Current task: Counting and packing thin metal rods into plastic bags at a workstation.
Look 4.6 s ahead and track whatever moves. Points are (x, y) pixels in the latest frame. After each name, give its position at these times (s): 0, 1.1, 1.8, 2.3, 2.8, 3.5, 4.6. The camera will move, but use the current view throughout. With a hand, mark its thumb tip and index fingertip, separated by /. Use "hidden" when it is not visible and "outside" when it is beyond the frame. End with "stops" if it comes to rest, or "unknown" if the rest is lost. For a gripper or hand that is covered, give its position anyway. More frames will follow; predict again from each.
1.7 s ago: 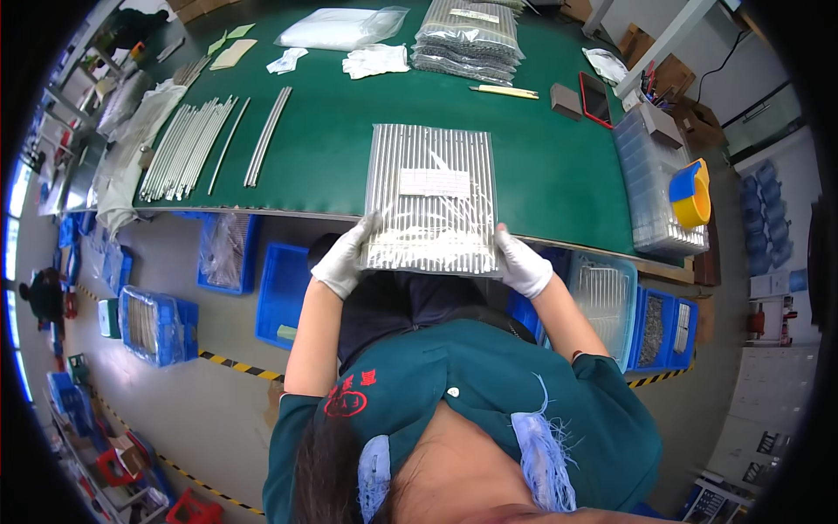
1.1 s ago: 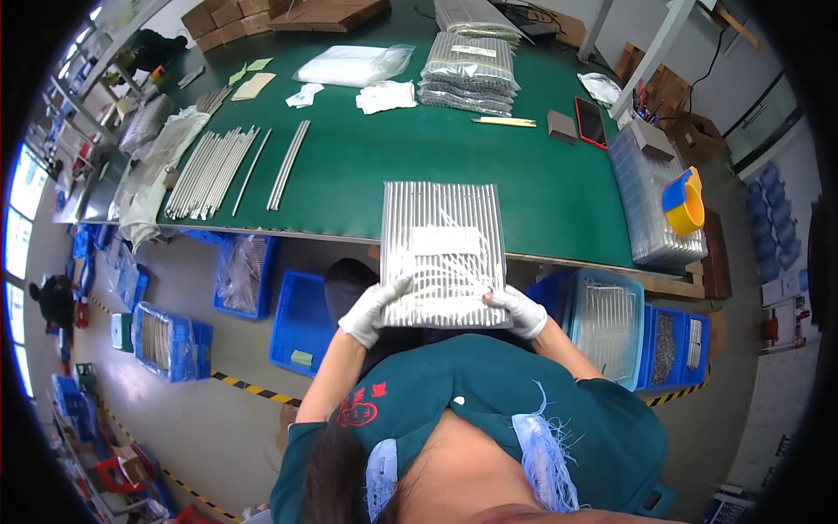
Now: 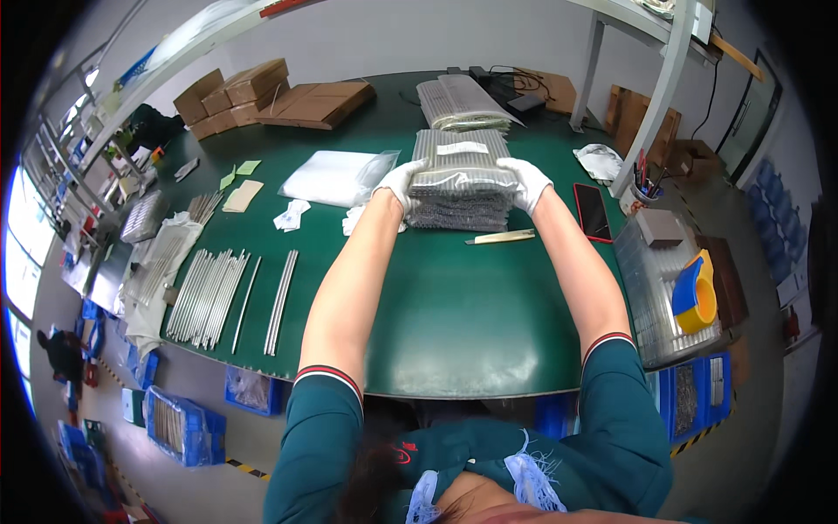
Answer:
left hand: (427, 157)/(434, 165) (331, 367)/(334, 350) (393, 434)/(390, 421) (398, 437)/(396, 425) (396, 437)/(392, 424) (406, 439)/(403, 425) (380, 446)/(368, 433)
right hand: (496, 160)/(489, 161) (511, 223)/(509, 208) (498, 235)/(508, 213) (504, 188)/(514, 186) (500, 204)/(511, 201) (520, 237)/(524, 229) (529, 208)/(535, 192)

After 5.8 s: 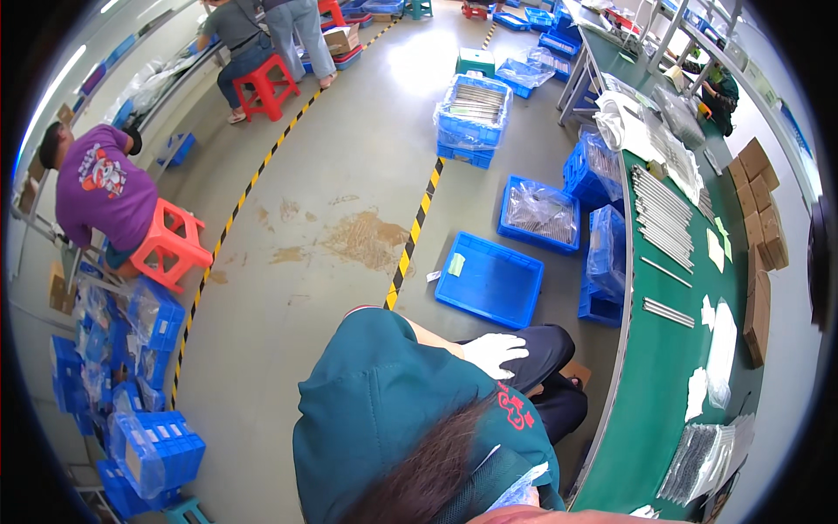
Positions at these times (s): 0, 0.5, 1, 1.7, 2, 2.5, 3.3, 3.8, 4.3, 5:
right hand: (639, 516)/(641, 519) (644, 512)/(643, 515) (642, 514)/(641, 517) (645, 511)/(644, 515) (648, 510)/(656, 503) (642, 512)/(640, 515) (644, 512)/(645, 514) (646, 510)/(651, 508) (641, 516)/(641, 521) (648, 509)/(649, 512)

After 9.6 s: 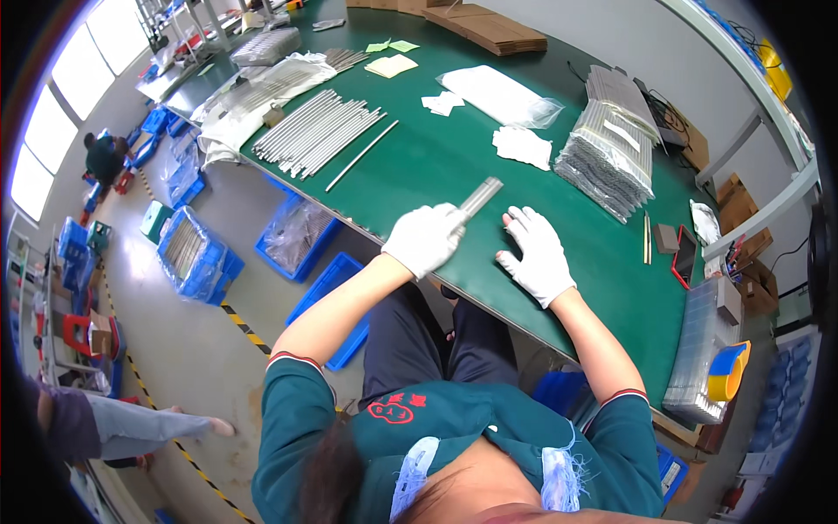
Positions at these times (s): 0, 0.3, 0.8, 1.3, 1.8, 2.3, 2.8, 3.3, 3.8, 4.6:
large bunch of metal rods: (330, 139) (326, 139) (339, 140) (407, 192) (454, 229) (458, 228) (526, 288) stops
small bunch of three metal rods: (461, 217) (489, 262) (490, 261) (486, 257) (495, 271) hidden hidden hidden hidden hidden
left hand: (459, 231)/(459, 219) (360, 137)/(349, 133) (352, 121)/(327, 128) (443, 175)/(408, 163) (422, 179)/(406, 153) (426, 190)/(426, 171) (502, 268)/(488, 242) (503, 375)/(518, 315) (513, 380)/(532, 323) (552, 366)/(579, 334)
right hand: (498, 253)/(508, 218) (469, 252)/(474, 223) (470, 249)/(472, 223) (469, 236)/(479, 197) (470, 267)/(474, 222) (426, 230)/(435, 190) (521, 306)/(517, 265) (573, 175)/(536, 173) (587, 174)/(546, 175) (572, 228)/(556, 210)

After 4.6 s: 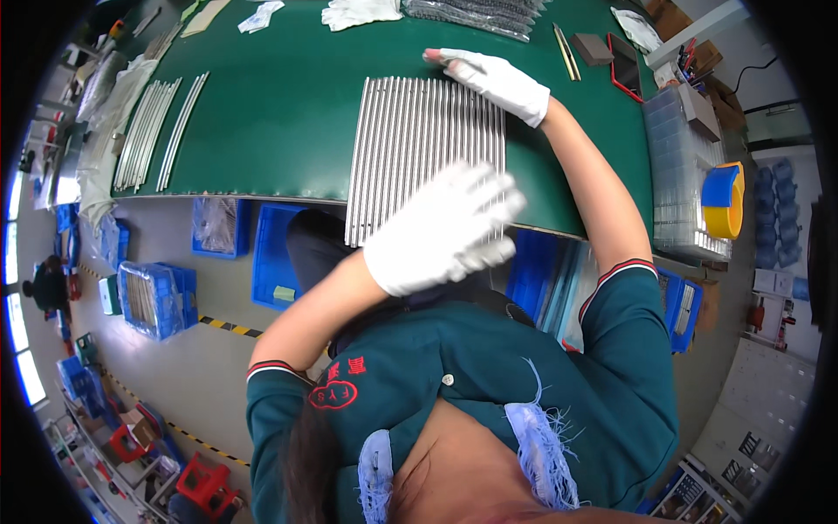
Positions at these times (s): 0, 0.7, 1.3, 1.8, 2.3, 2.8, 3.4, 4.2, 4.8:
large bunch of metal rods: (427, 160) (447, 170) (434, 169) (461, 167) (479, 169) (436, 68) (377, 97) (417, 137) (414, 136)
left hand: (493, 241)/(510, 190) (466, 158)/(456, 101) (432, 156)/(427, 97) (341, 192)/(346, 141) (479, 228)/(514, 215) (482, 63)/(471, 29) (446, 96)/(395, 38) (445, 106)/(430, 40) (437, 109)/(444, 65)
right hand: (450, 66)/(429, 54) (458, 181)/(443, 126) (430, 174)/(415, 127) (572, 233)/(569, 146) (526, 207)/(498, 161) (501, 70)/(413, 30) (372, 181)/(368, 136) (397, 153)/(385, 158) (387, 165)/(383, 167)

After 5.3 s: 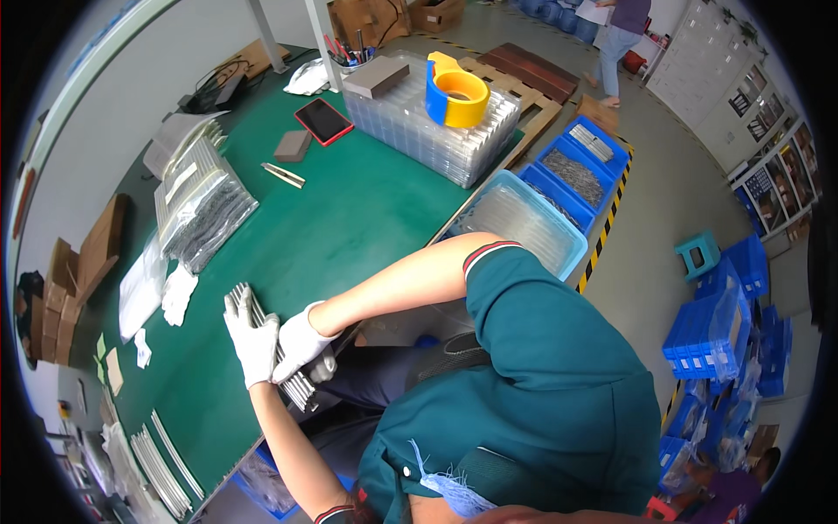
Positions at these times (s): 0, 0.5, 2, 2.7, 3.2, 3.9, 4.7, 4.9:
large bunch of metal rods: (275, 347) (270, 355) (284, 341) (285, 338) (284, 340) (295, 340) (297, 340) (301, 334)
left hand: (268, 317)/(246, 286) (247, 357)/(214, 342) (354, 385)/(305, 354) (361, 383)/(311, 347) (394, 355)/(350, 315) (278, 339)/(239, 315) (280, 343)/(244, 313) (293, 325)/(256, 297)
right hand: (273, 384)/(310, 380) (294, 362)/(251, 347) (177, 275)/(182, 292) (194, 245)/(199, 282) (220, 229)/(221, 264) (297, 361)/(257, 344) (297, 357)/(258, 342) (312, 339)/(271, 327)

